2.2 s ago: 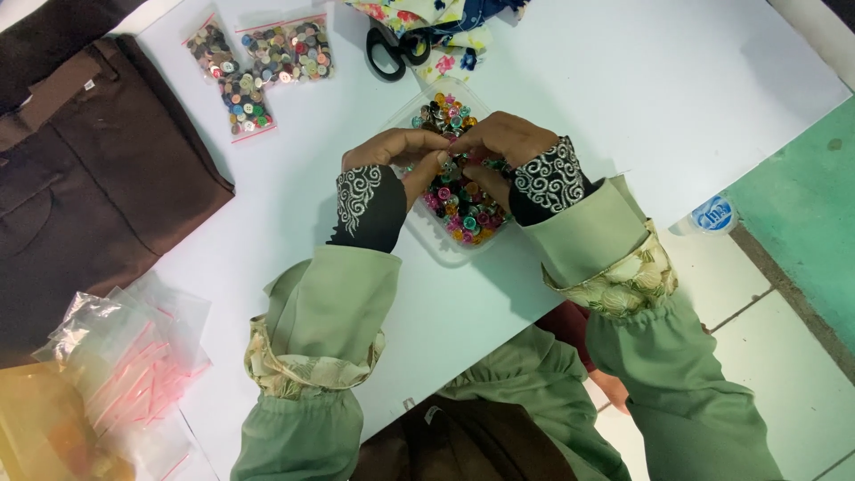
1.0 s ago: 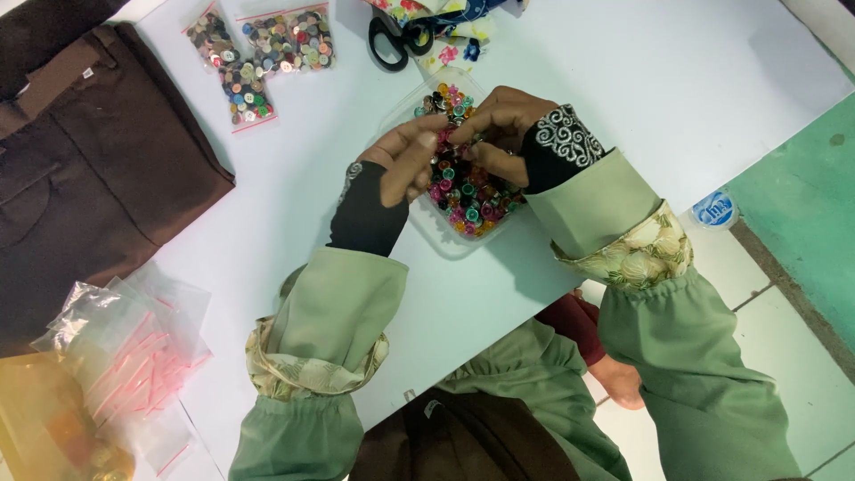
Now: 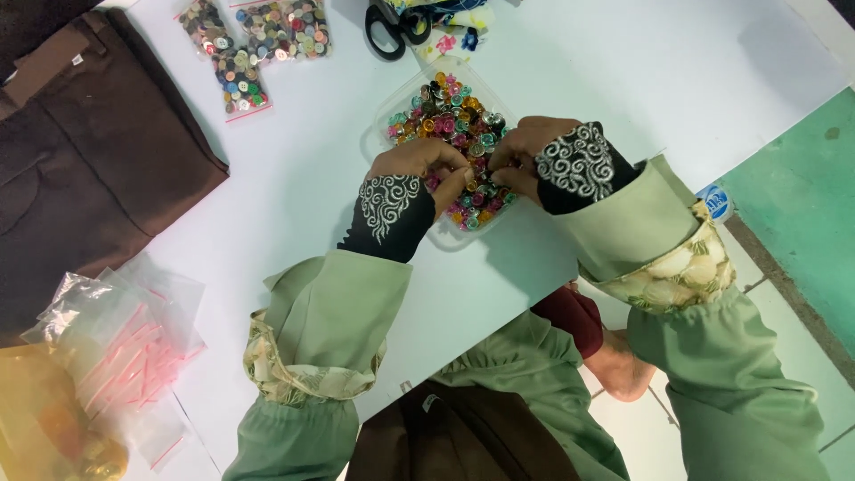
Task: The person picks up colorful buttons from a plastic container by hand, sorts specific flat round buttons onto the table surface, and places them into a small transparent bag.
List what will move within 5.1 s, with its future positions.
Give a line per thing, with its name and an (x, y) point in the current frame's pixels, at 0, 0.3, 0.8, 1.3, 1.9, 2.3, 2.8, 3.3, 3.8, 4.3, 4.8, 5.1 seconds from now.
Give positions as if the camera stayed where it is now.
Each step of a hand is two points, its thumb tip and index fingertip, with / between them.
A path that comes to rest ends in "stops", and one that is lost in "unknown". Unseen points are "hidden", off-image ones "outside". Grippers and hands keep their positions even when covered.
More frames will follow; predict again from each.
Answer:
round silver button: hidden hidden hidden hidden (321, 231) (328, 230) (337, 228) (346, 226) stops
round silver button: hidden hidden hidden hidden hidden hidden hidden (359, 233) (360, 232) (361, 236) (341, 249) (354, 245)
left hand: (465, 175)/(466, 169) (465, 183)/(463, 177) (358, 214)/(355, 212) (315, 230)/(321, 229) (291, 239)/(300, 227) (320, 256)/(311, 246) (312, 245)/(316, 242) (316, 248)/(319, 248) (324, 252)/(317, 238) (332, 253)/(327, 241) (332, 252)/(329, 243) (330, 243)/(329, 242)
right hand: (491, 166)/(500, 155) (493, 189)/(503, 173) (420, 219)/(414, 213) (348, 238)/(333, 231) (372, 232)/(332, 226) (351, 225)/(334, 225) (345, 220)/(332, 225) (350, 216)/(334, 220) (359, 249)/(346, 229) (371, 238)/(360, 232) (346, 246)/(346, 240) (359, 243)/(353, 239)

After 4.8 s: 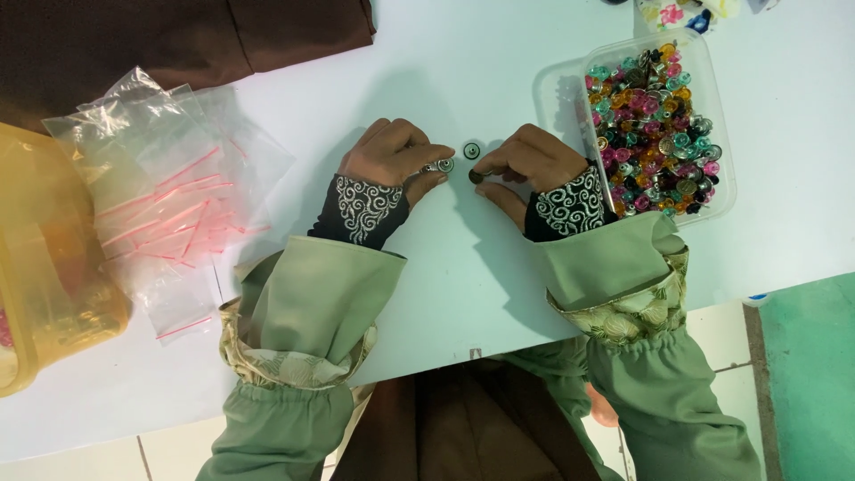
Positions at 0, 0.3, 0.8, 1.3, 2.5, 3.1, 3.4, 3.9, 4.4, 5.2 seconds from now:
round silver button: (445, 164) (448, 161) (451, 161) (460, 160) (488, 174) stops
round silver button: (430, 167) (431, 166) (432, 164) (447, 163) (471, 180) stops
round silver button: (477, 175) (477, 176) (466, 171) (471, 174) (523, 183) (523, 183) (523, 183) hidden hidden hidden
round silver button: hidden hidden hidden hidden hidden hidden (688, 170) (529, 179) (442, 178) (455, 193)
round silver button: hidden hidden hidden hidden hidden hidden (704, 189) (641, 236) (467, 205) hidden
left hand: (441, 168)/(445, 156) (447, 158)/(446, 156) (446, 160)/(447, 153) (454, 164)/(456, 149) (640, 181)/(636, 177) (674, 187)/(678, 166) (678, 187)/(709, 161) (519, 190)/(532, 151) (454, 185)/(444, 175) (445, 186)/(453, 182)
right hand: (479, 174)/(481, 167) (475, 175)/(475, 168) (478, 167)/(473, 162) (479, 171)/(471, 162) (652, 201)/(663, 174) (694, 188)/(696, 171) (695, 199)/(708, 164) (630, 240)/(628, 218) (466, 209)/(453, 205) (461, 227)/(458, 220)

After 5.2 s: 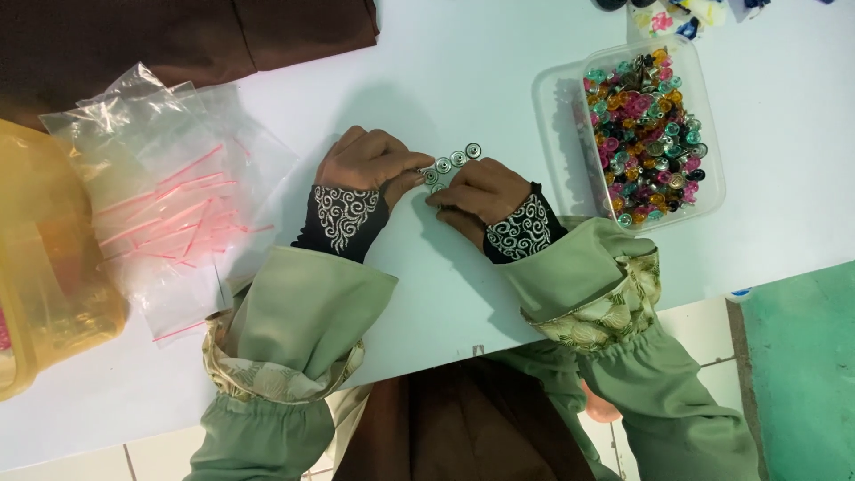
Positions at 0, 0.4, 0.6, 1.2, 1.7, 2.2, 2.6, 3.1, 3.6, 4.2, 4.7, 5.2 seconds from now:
round silver button: hidden hidden hidden hidden hidden hidden hidden hidden (639, 151) (434, 187) (420, 188) (406, 189)
round silver button: hidden hidden hidden hidden hidden hidden hidden hidden hidden hidden (432, 205) (413, 205)
left hand: (419, 168)/(427, 163) (420, 168)/(423, 164) (417, 163)/(421, 161) (427, 176)/(428, 175) (444, 188)/(433, 151) (456, 187)/(451, 141) (579, 204)/(589, 164) (658, 158)/(683, 139) (640, 161)/(660, 139) (424, 187)/(431, 184) (412, 182)/(423, 182) (431, 214)/(424, 166)
right hand: (436, 208)/(433, 202) (439, 190)/(435, 188) (446, 183)/(433, 177) (452, 167)/(462, 155) (467, 156)/(453, 133) (463, 176)/(456, 152) (662, 189)/(660, 160) (670, 198)/(673, 175) (698, 200)/(696, 184) (447, 205)/(447, 207) (440, 191)/(433, 192) (473, 177)/(459, 153)

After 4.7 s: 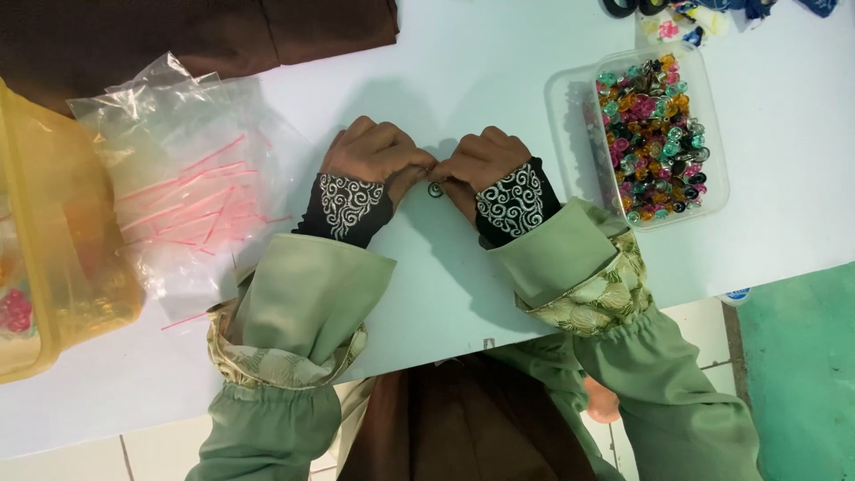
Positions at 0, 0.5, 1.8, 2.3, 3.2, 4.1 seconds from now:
round silver button: (436, 190) (418, 188) stops
left hand: (417, 166)/(428, 166) (435, 197)/(430, 149) (433, 197)/(428, 147) (434, 199)/(427, 147) (436, 205)/(425, 148) (447, 185)/(429, 157)
right hand: (443, 178)/(436, 178) (475, 164)/(463, 140) (468, 159)/(458, 150) (448, 174)/(445, 152) (435, 187)/(439, 173) (461, 185)/(450, 152)

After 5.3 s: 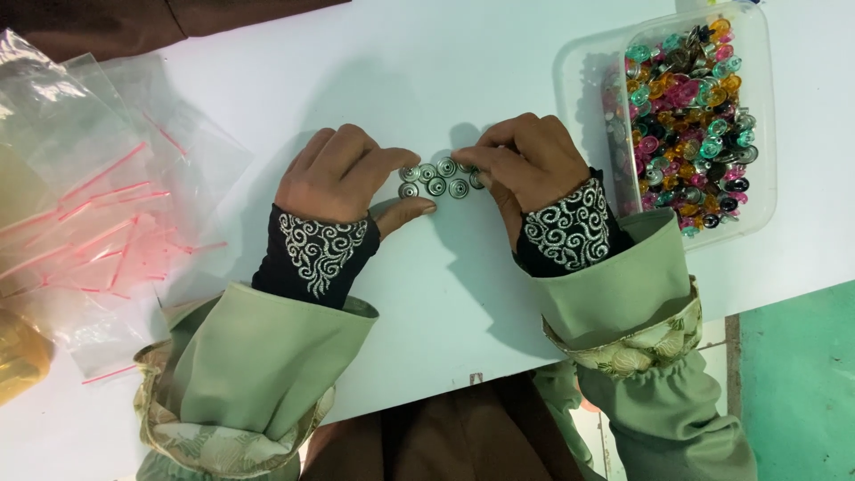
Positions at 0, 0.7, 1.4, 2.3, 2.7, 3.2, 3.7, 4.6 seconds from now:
left hand: (433, 198)/(409, 160) (433, 197)/(406, 165) (429, 199)/(403, 163) (429, 200)/(405, 162) (429, 201)/(405, 164) (412, 190)/(408, 165) (419, 222)/(407, 180) (160, 312)/(35, 301)
right hand: (476, 174)/(460, 155) (491, 202)/(469, 154) (453, 203)/(460, 152) (505, 203)/(482, 141) (501, 185)/(481, 143) (509, 151)/(484, 130) (526, 136)/(517, 115) (152, 322)/(55, 330)

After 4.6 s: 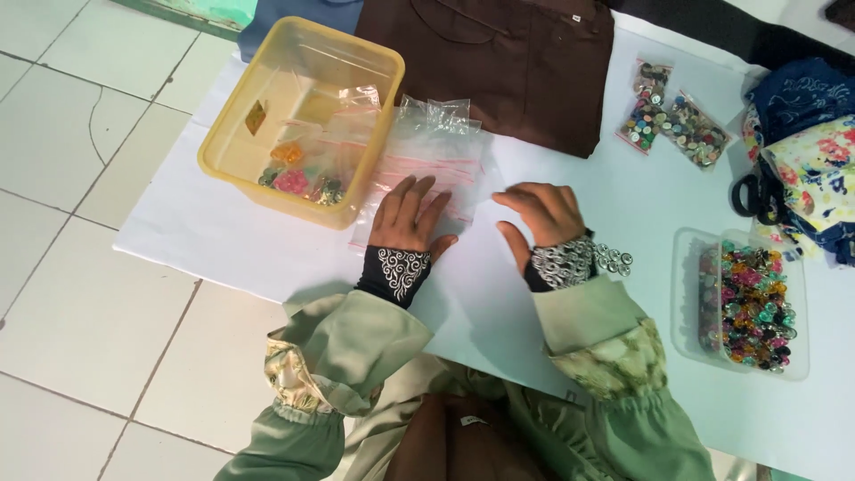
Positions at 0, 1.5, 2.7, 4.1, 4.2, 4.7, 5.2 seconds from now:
small clear zip bag: (452, 180) (498, 157) (639, 192) (629, 192) (629, 191) (621, 191) (617, 188)
left hand: (459, 236)/(447, 194) (482, 219)/(454, 194) (633, 169)/(631, 177) (628, 198)/(624, 186) (628, 198)/(623, 186) (624, 203)/(613, 202) (650, 173)/(658, 148)
right hand: (499, 221)/(492, 195) (527, 159)/(529, 141) (646, 190)/(672, 173) (647, 191)/(655, 182) (648, 190)/(653, 187) (639, 196)/(642, 186) (621, 205)/(632, 190)

